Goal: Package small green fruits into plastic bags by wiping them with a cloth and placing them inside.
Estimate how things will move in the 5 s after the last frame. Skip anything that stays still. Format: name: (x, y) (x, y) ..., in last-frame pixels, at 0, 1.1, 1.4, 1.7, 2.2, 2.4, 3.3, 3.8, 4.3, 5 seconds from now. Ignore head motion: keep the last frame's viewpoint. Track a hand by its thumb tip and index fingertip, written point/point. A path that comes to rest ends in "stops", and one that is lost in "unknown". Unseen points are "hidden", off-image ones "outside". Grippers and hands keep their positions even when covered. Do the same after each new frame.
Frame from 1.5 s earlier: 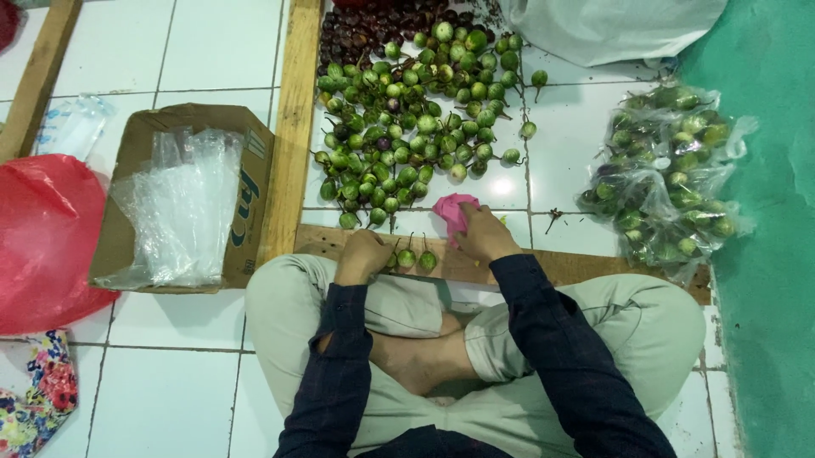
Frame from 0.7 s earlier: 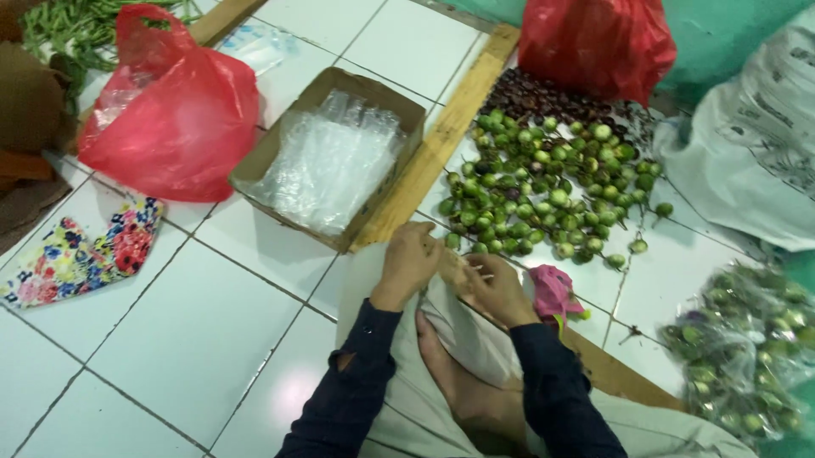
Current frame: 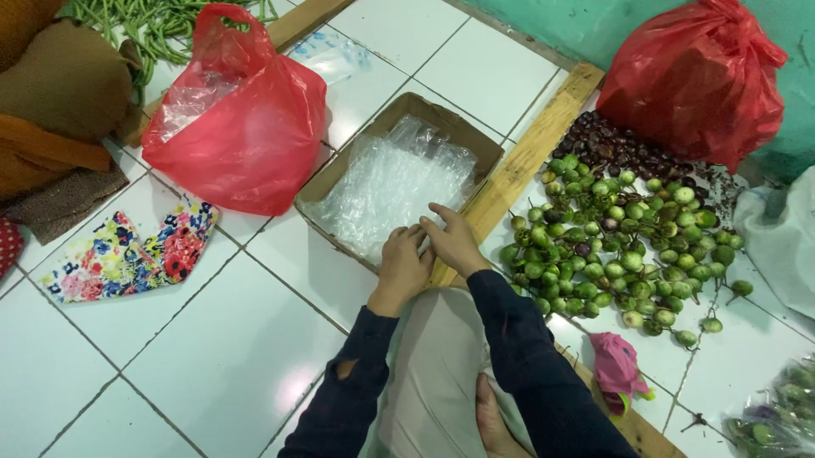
small clear plastic bag: hidden (670, 291) (713, 320) (736, 300) (744, 298) (744, 298) (683, 243) (568, 236) (649, 278) (749, 369)
small clear plastic bag: hidden hidden hidden (736, 359) (686, 337) (685, 336) (546, 205) (413, 189) hidden hidden
left hand: (433, 247)/(431, 233) (647, 277)/(645, 236) (697, 334)/(714, 319) (702, 394)/(697, 394) (668, 376)/(652, 382) (663, 365)/(653, 373) (537, 236)/(535, 247) (397, 237)/(392, 207) (624, 292)/(613, 288) (722, 401)/(709, 360)
right hand: (419, 220)/(428, 208) (674, 358)/(702, 332) (735, 391)/(778, 378) (716, 382)/(722, 370) (680, 384)/(686, 367) (677, 375)/(679, 359) (617, 276)/(639, 255) (558, 284)/(556, 265) (687, 357)/(697, 331) (722, 368)/(726, 349)

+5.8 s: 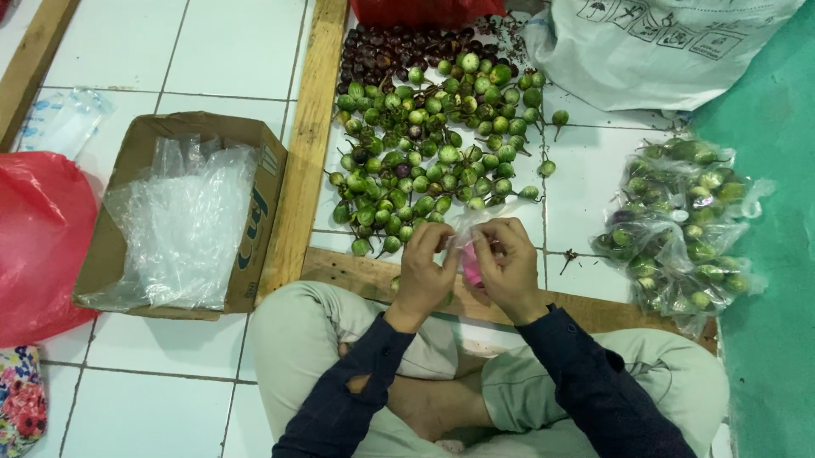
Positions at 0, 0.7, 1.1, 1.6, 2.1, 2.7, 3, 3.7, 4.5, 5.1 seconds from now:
small clear plastic bag: (469, 232) (450, 226) (451, 229) (464, 217) (424, 208) (423, 225) (443, 237) (457, 251) (446, 247) (453, 245)
small round green fruit: (441, 296) (441, 296) (441, 296) (441, 296) (441, 294) (451, 271) (464, 251) (460, 247) hidden hidden
small round green fruit: (416, 293) (416, 293) (416, 293) (416, 293) (416, 293) (416, 293) hidden hidden (419, 290) (460, 258)
left hand: (455, 241)/(453, 235) (457, 243)/(454, 238) (440, 229)/(437, 215) (435, 235)/(439, 230) (398, 220)/(397, 217) (406, 228)/(410, 219) (433, 233)/(437, 226) (448, 239)/(455, 230) (433, 228)/(436, 221) (442, 233)/(445, 226)
right hand: (475, 235)/(472, 231) (475, 234)/(468, 228) (464, 243)/(462, 224) (480, 240)/(485, 208) (436, 311)/(440, 288) (454, 284)/(442, 261) (464, 261)/(462, 239) (463, 250)/(468, 244) (414, 306)/(423, 287) (453, 267)/(453, 244)

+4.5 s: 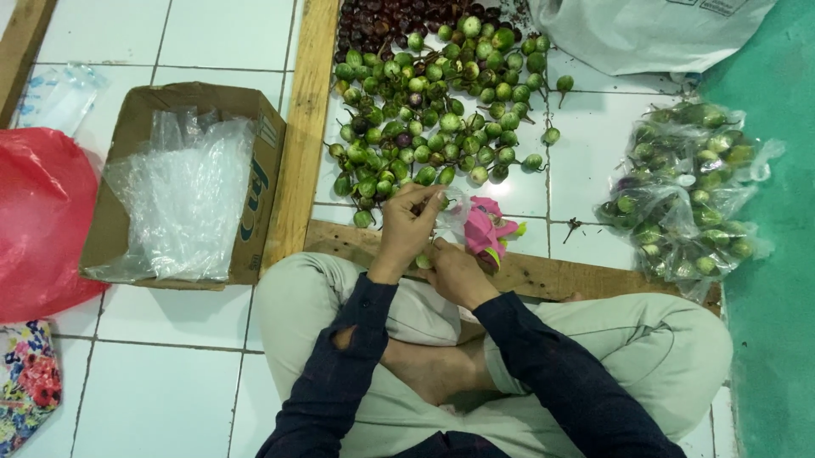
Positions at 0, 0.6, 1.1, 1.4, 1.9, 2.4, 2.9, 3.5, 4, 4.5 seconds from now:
small clear plastic bag: (452, 210) (459, 207) (466, 206) (464, 210) (459, 208) (459, 214) (451, 211) (457, 219) (471, 222) (489, 256)
small round green fruit: (424, 260) (465, 221) (471, 213) (466, 206) (460, 208) (462, 211) (448, 209) hidden hidden hidden
small round green fruit: hidden hidden hidden hidden hidden hidden (444, 243) (459, 211) hidden hidden
left hand: (438, 192)/(441, 185) (447, 198)/(450, 190) (464, 200)/(468, 193) (456, 196)/(458, 189) (443, 192)/(449, 185) (445, 199)/(450, 192) (436, 197)/(440, 189) (452, 205)/(456, 198) (472, 192)/(474, 184) (472, 240)/(471, 240)
right hand: (420, 274)/(428, 256) (459, 229)/(459, 207) (465, 224)/(471, 202) (475, 218)/(471, 197) (435, 262)/(437, 261) (413, 269)/(421, 273) (438, 256)/(439, 230) (464, 226)/(464, 206) (479, 214)/(471, 208) (493, 233)/(490, 229)

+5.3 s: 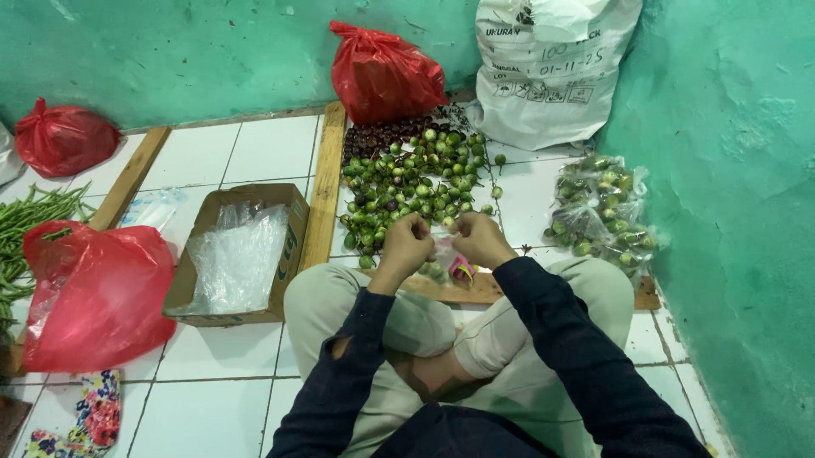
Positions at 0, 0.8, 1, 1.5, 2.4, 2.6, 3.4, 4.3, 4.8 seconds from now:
small clear plastic bag: (441, 258) (448, 224) (457, 210) (450, 185) (464, 161) (456, 176) (455, 214) (503, 231) (459, 214)
left hand: (428, 241)/(430, 238) (430, 197)/(436, 195) (436, 190)/(442, 185) (448, 169)/(454, 163) (467, 175)/(477, 175) (457, 174)/(461, 188) (459, 199)/(459, 213) (482, 203)/(488, 205) (451, 217)/(455, 218)
right hand: (456, 243)/(453, 235) (460, 207)/(454, 203) (468, 189)/(466, 186) (464, 167)/(462, 126) (476, 131)/(469, 136) (474, 142)/(458, 107) (472, 198)/(481, 216) (475, 232)/(468, 231) (455, 199)/(450, 201)

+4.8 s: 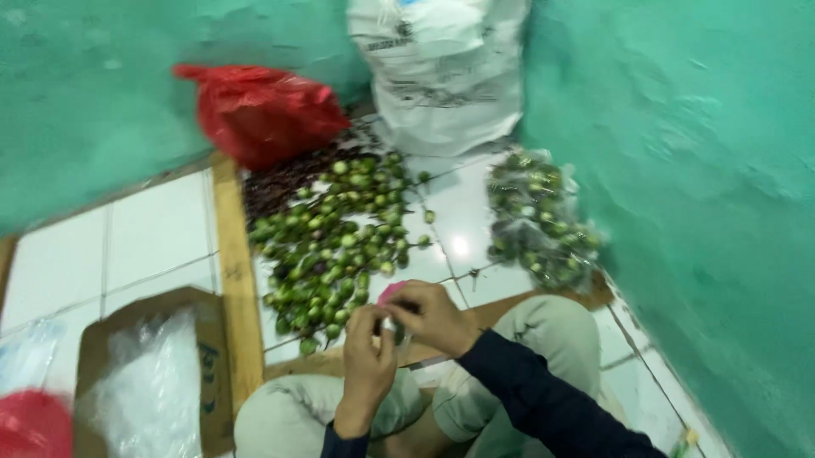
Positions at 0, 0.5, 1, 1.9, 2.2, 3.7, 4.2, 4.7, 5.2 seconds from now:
pink cloth: (392, 293) (392, 293) (392, 293) (392, 293) (392, 293) (391, 306) (371, 328) (363, 325) (390, 301)
small clear plastic bag: (392, 331) (391, 322) (403, 306) (461, 203) (499, 200) (494, 208) stops
left hand: (385, 322)/(390, 318) (383, 318)/(383, 312) (396, 305)/(398, 303) (462, 200)/(456, 194) (483, 201)/(470, 192) (380, 338)/(375, 331) (365, 327)/(367, 328) (357, 323)/(357, 321) (361, 287)/(367, 291)
right hand: (384, 305)/(379, 307) (392, 324)/(380, 298) (406, 299)/(400, 290) (475, 202)/(473, 200) (508, 197)/(509, 200) (392, 308)/(398, 297) (373, 335)/(378, 332) (377, 319)/(376, 321) (388, 289)/(384, 296)

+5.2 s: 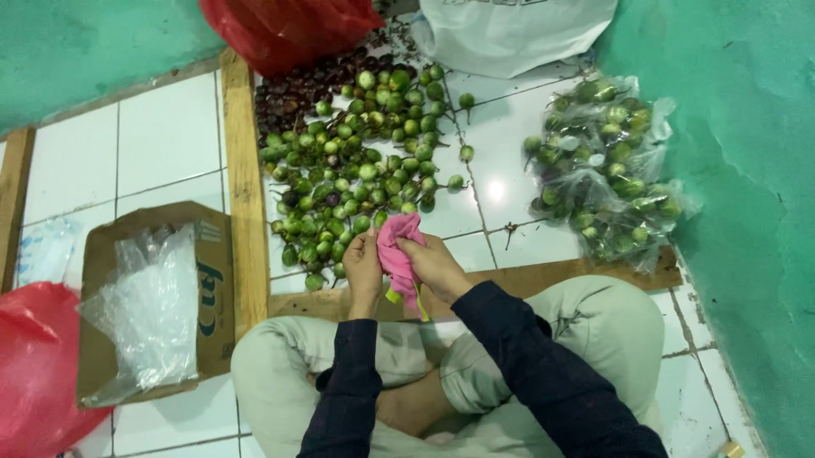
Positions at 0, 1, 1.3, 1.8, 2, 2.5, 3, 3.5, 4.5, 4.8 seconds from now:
pink cloth: (400, 254) (488, 159) (391, 210) (385, 262) (400, 259) (385, 261) (390, 273) (393, 280) (401, 279) (394, 272)
small round green fruit: (455, 183) (438, 191) (388, 235) (368, 248) (387, 251) (370, 259) (382, 257) (371, 249) (384, 260) (378, 261)
left hand: (371, 232)/(378, 237) (444, 201)/(435, 184) (409, 227)/(402, 216) (378, 254)/(377, 231) (386, 259)/(383, 239) (385, 258)/(372, 240) (393, 266)/(380, 247) (377, 260)/(364, 242) (396, 267)/(384, 249) (386, 261)/(379, 244)
right hand: (398, 241)/(394, 247) (482, 149)/(478, 152) (394, 232)/(392, 207) (385, 238)/(365, 246) (394, 235)/(389, 246) (387, 248)/(383, 261) (378, 247)/(375, 262) (387, 246)/(386, 280) (388, 247)/(392, 275) (373, 245)/(381, 258)

